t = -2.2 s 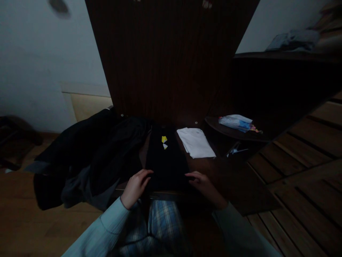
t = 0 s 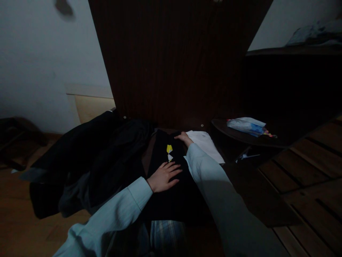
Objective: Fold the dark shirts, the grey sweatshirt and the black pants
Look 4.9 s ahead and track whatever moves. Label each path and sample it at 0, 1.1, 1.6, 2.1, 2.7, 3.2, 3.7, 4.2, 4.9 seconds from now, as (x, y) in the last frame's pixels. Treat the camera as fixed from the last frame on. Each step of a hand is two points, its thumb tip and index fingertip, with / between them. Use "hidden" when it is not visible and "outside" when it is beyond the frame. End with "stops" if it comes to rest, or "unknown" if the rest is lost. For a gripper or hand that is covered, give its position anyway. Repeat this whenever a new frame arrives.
black T-shirt with white lettering: (172, 175) (171, 163) (167, 164) (171, 167) (170, 167) (171, 168) (171, 167) (175, 164) (175, 158)
left hand: (179, 181)/(183, 171) (178, 169)/(182, 163) (160, 153)/(166, 155) (163, 161)/(162, 160) (159, 168)/(159, 168) (157, 174)/(158, 173) (157, 191)/(159, 188) (179, 190)/(184, 182) (164, 176)/(167, 172)

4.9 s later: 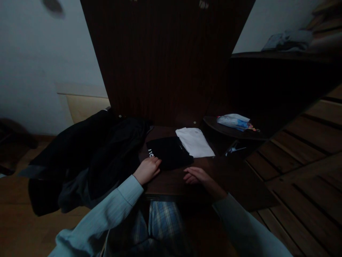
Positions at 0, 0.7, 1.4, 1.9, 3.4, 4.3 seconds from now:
black T-shirt with white lettering: (169, 153) (168, 165) (164, 162) (164, 160) (164, 157) (165, 157)
left hand: (159, 170)/(162, 166) (153, 162)/(153, 153) (149, 142)/(149, 143) (148, 139)/(149, 137) (150, 168)/(146, 173) (149, 166)/(140, 168)
right hand: (186, 168)/(186, 173) (177, 165)/(181, 158) (176, 143)/(176, 143) (174, 138)/(175, 137) (184, 164)/(186, 166) (182, 165)/(188, 163)

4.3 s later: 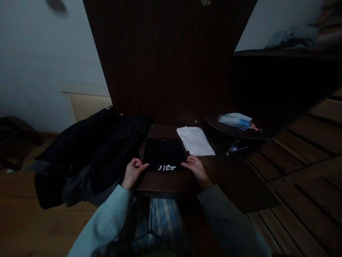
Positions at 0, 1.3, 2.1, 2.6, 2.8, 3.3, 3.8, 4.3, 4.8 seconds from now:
left hand: (149, 164)/(141, 165) (149, 150)/(146, 147) (147, 148)/(145, 144) (144, 147)/(147, 142) (146, 148)/(148, 142) (146, 151)/(142, 142) (144, 163)/(144, 154) (143, 162)/(145, 161) (149, 155)/(144, 149)
right hand: (181, 163)/(188, 161) (180, 150)/(182, 150) (178, 148)/(178, 146) (177, 145)/(174, 139) (175, 146)/(174, 141) (179, 149)/(181, 144) (182, 161)/(182, 156) (181, 161)/(183, 161) (178, 154)/(181, 151)

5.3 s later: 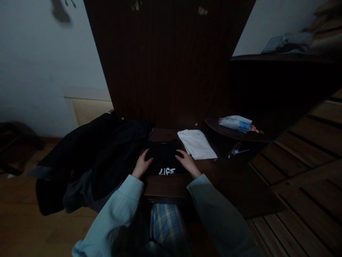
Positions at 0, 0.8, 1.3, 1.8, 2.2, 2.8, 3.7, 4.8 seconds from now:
black T-shirt with white lettering: (165, 158) (191, 139) (202, 142) (201, 141) (200, 141) (197, 140) (194, 142) (194, 142)
left hand: (152, 158)/(149, 149) (178, 144)/(177, 131) (198, 149)/(195, 139) (192, 147)/(191, 142) (189, 147)/(188, 142) (186, 145)/(185, 141) (142, 154)/(139, 147) unknown
right hand: (176, 156)/(175, 151) (200, 137)/(200, 128) (211, 142)/(210, 138) (210, 143)/(208, 140) (208, 143)/(207, 140) (206, 141)/(205, 137) (188, 142)/(189, 140) (164, 144)/(162, 141)

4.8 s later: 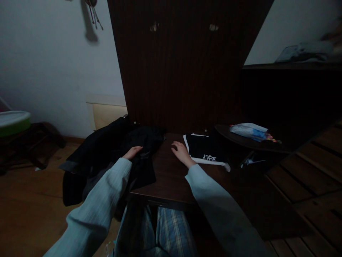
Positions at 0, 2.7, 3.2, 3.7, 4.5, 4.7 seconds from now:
plain black shirt: hidden (134, 146) (148, 148) (188, 175) (166, 177) (167, 177)

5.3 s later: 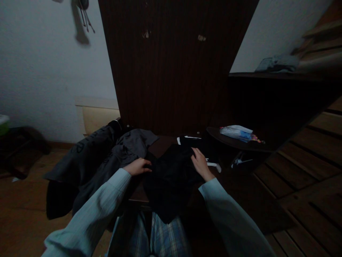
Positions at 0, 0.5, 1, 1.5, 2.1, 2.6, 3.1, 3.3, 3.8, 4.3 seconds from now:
plain black shirt: (170, 181) (170, 181) (167, 179) (165, 181) (166, 176) (172, 171) (171, 172) (172, 172) (173, 168) (171, 179)
left hand: (153, 172)/(152, 171) (140, 151)/(142, 150) (145, 146)/(151, 145) (142, 156)/(139, 153) (140, 145)/(137, 144) (147, 153)/(144, 152) (142, 150)/(140, 148) (136, 154)/(132, 152) (144, 141)/(145, 141) (167, 155)/(171, 151)
right hand: (191, 154)/(187, 150) (203, 153)/(203, 149) (173, 157)/(167, 151) (183, 170)/(184, 170) (177, 153)/(178, 155) (206, 130)/(206, 132) (210, 151)/(211, 152) (218, 155)/(220, 153) (213, 139)/(213, 138) (175, 147)/(175, 157)

